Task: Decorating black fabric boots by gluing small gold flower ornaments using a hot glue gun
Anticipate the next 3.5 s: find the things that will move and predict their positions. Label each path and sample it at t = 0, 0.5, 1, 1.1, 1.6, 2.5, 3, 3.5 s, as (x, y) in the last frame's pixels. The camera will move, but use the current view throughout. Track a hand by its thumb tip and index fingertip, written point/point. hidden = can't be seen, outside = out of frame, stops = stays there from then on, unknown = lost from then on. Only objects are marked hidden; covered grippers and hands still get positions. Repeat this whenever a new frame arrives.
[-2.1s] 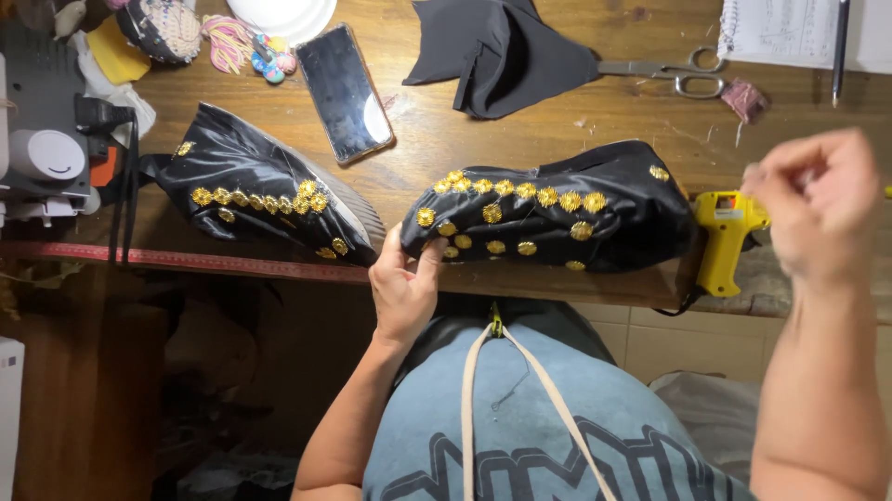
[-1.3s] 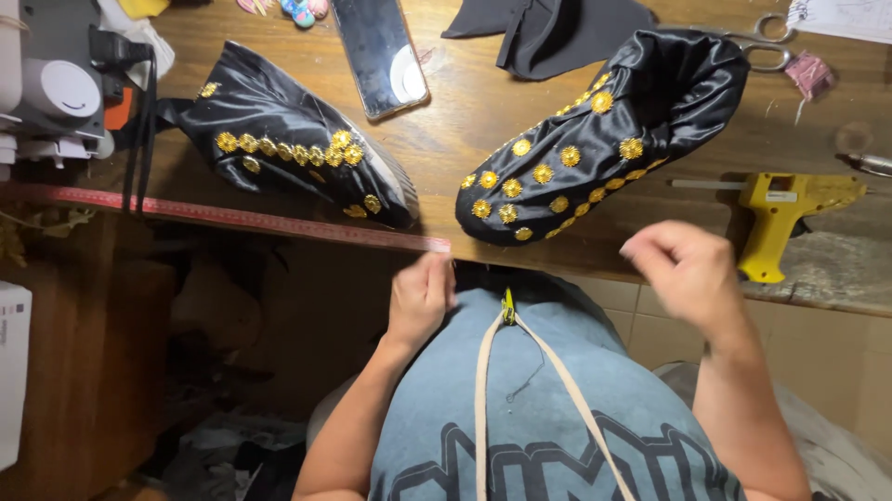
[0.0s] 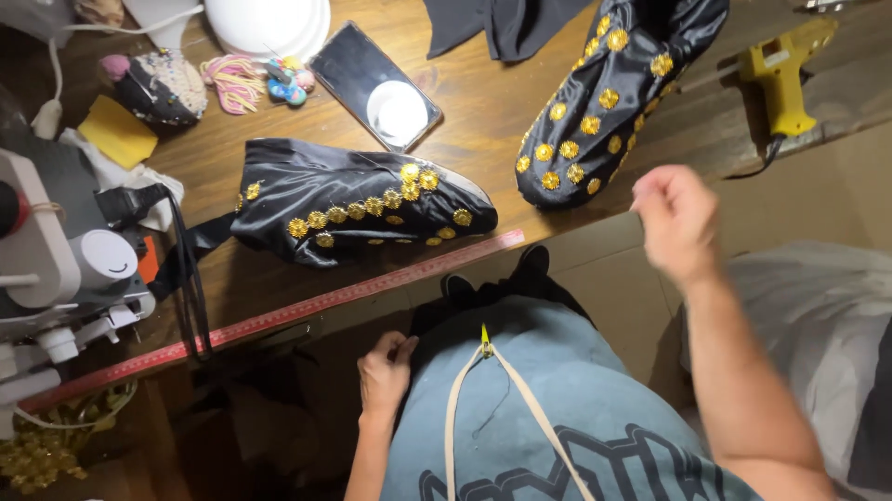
left hand: (413, 339)/(407, 346) (456, 319)/(446, 316) (447, 330)/(445, 321) (443, 330)/(439, 309) (555, 269)/(539, 257) (636, 255)/(631, 262) (574, 306)/(580, 318) (515, 338)/(509, 347)
right hand: (640, 191)/(634, 195) (529, 202)/(527, 183) (588, 294)/(591, 298) (632, 319)/(640, 327) (708, 177)/(706, 181) outside outside outside

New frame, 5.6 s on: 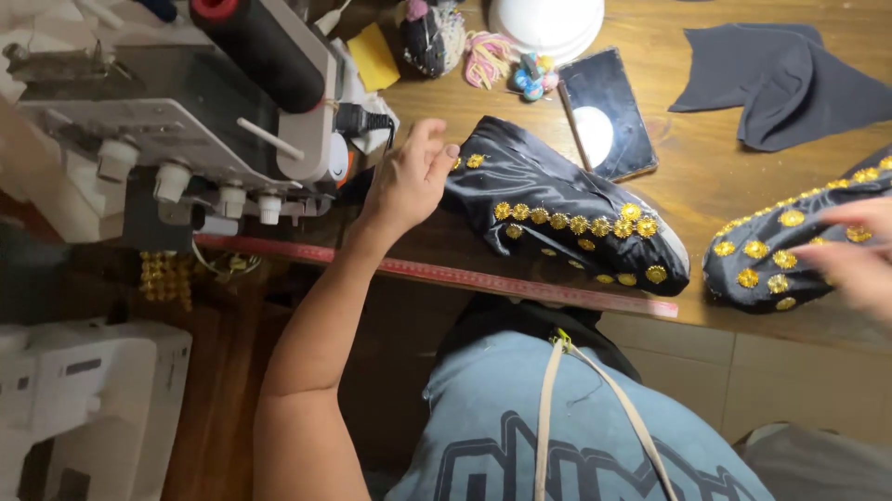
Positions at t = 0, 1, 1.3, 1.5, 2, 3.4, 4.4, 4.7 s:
black satin boot with gold flowers: (560, 209) (558, 209) (555, 204) (560, 208) (562, 209) (509, 193) (570, 214) (562, 217)
left hand: (453, 149)/(442, 136) (553, 213)/(532, 211) (550, 204)/(528, 198) (549, 203)/(527, 196) (554, 206)/(532, 196) (537, 173)/(489, 156) (560, 254)/(540, 224) (563, 238)/(549, 213)
right hand: (751, 269)/(768, 221) (597, 218)/(586, 197) (573, 216)/(581, 207) (632, 186)/(633, 176) (599, 196)/(606, 185) (567, 154)/(570, 168) (671, 204)/(692, 169) (665, 183)/(679, 172)

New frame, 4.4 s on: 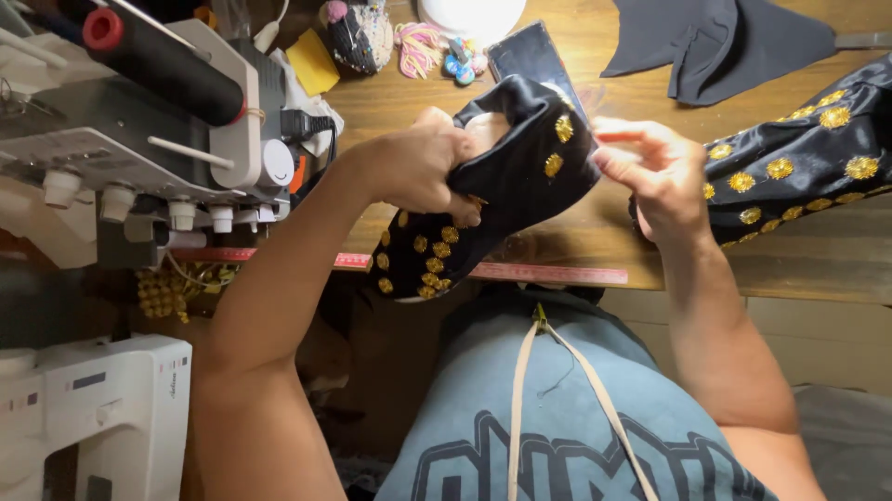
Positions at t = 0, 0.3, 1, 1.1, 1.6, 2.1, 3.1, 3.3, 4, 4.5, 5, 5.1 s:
black satin boot with gold flowers: (488, 188) (484, 192) (466, 173) (469, 173) (462, 177) (473, 174) (480, 182) (481, 190) (485, 184) (476, 205) (482, 207) (484, 200)
left hand: (477, 227)/(460, 201) (482, 211)/(471, 189) (482, 160)/(482, 129) (483, 158)/(483, 132) (487, 164)/(485, 132) (489, 166)/(498, 147) (544, 109)/(512, 137) (550, 87)/(530, 101) (495, 150)/(495, 142) (469, 176)/(468, 151) (439, 135)/(442, 135) (442, 148)/(440, 123)
right hand: (589, 167)/(607, 129) (579, 147)/(588, 134) (606, 251)/(614, 247) (577, 191)/(590, 176) (551, 136)/(552, 140) (631, 374)/(629, 393) (679, 361)/(680, 350) (678, 365)/(677, 346) (595, 343)/(594, 323) (470, 334)/(539, 272) (536, 308)/(576, 257) (523, 301)/(571, 247)

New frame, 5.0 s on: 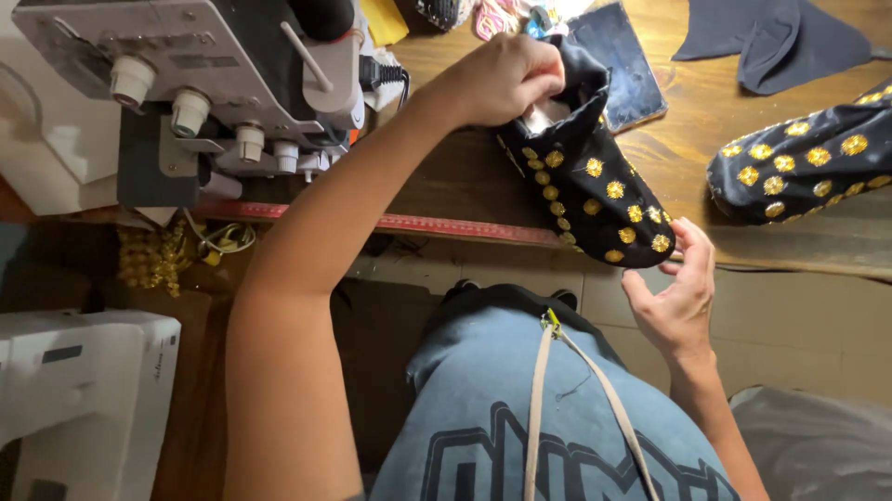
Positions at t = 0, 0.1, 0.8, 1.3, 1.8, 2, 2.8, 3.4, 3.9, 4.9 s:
left hand: (556, 89)/(558, 89) (543, 108)/(543, 81) (535, 95)/(554, 58) (536, 110)/(525, 107) (545, 135)/(562, 133) (562, 120)/(567, 113) (586, 91)/(566, 119) (616, 105)/(554, 143) (579, 198)/(546, 157) (578, 154)/(558, 156)
right hand: (626, 274)/(674, 222) (615, 265)/(675, 210) (609, 257)/(660, 204) (609, 256)/(661, 203) (603, 251)/(658, 201) (604, 253)/(655, 202) (582, 274)/(659, 185) (622, 245)/(649, 188) (641, 243)/(654, 179) (646, 242)/(658, 174)

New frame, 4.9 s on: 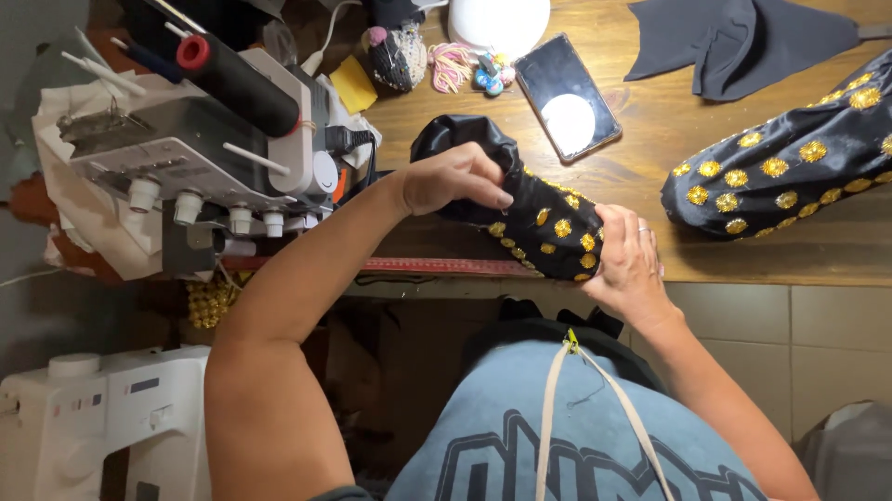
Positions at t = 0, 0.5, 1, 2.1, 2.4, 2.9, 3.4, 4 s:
black satin boot with gold flowers: (516, 202) (520, 185) (515, 178) (497, 182) (497, 182) (518, 183) stops
left hand: (504, 198)/(488, 201) (527, 176)/(500, 170) (516, 129)/(490, 144) (508, 269)/(501, 298) (509, 284)/(497, 310) (497, 183)/(488, 166) (516, 184)/(517, 168) (472, 186)/(487, 167)
right hand: (605, 269)/(598, 204) (574, 274)/(603, 205) (539, 224)/(551, 188) (506, 279)/(507, 270) (523, 286)/(522, 289) (572, 308)/(604, 301) (583, 285)/(609, 276) (543, 256)/(551, 250)

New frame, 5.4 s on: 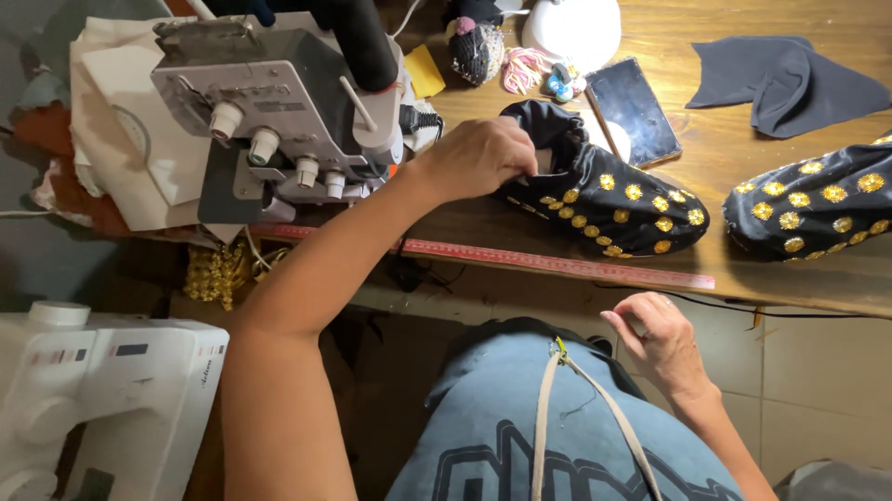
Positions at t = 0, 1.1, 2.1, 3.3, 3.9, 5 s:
black satin boot with gold flowers: (602, 192) (601, 182) (584, 188) (600, 177) stops
left hand: (527, 170)/(525, 176) (562, 199)/(543, 173) (534, 161)/(529, 163) (725, 226)/(724, 241) outside outside
right hand: (609, 312)/(618, 316) (619, 311)/(621, 308) (617, 310)/(620, 310) (856, 257)/(867, 248) outside outside

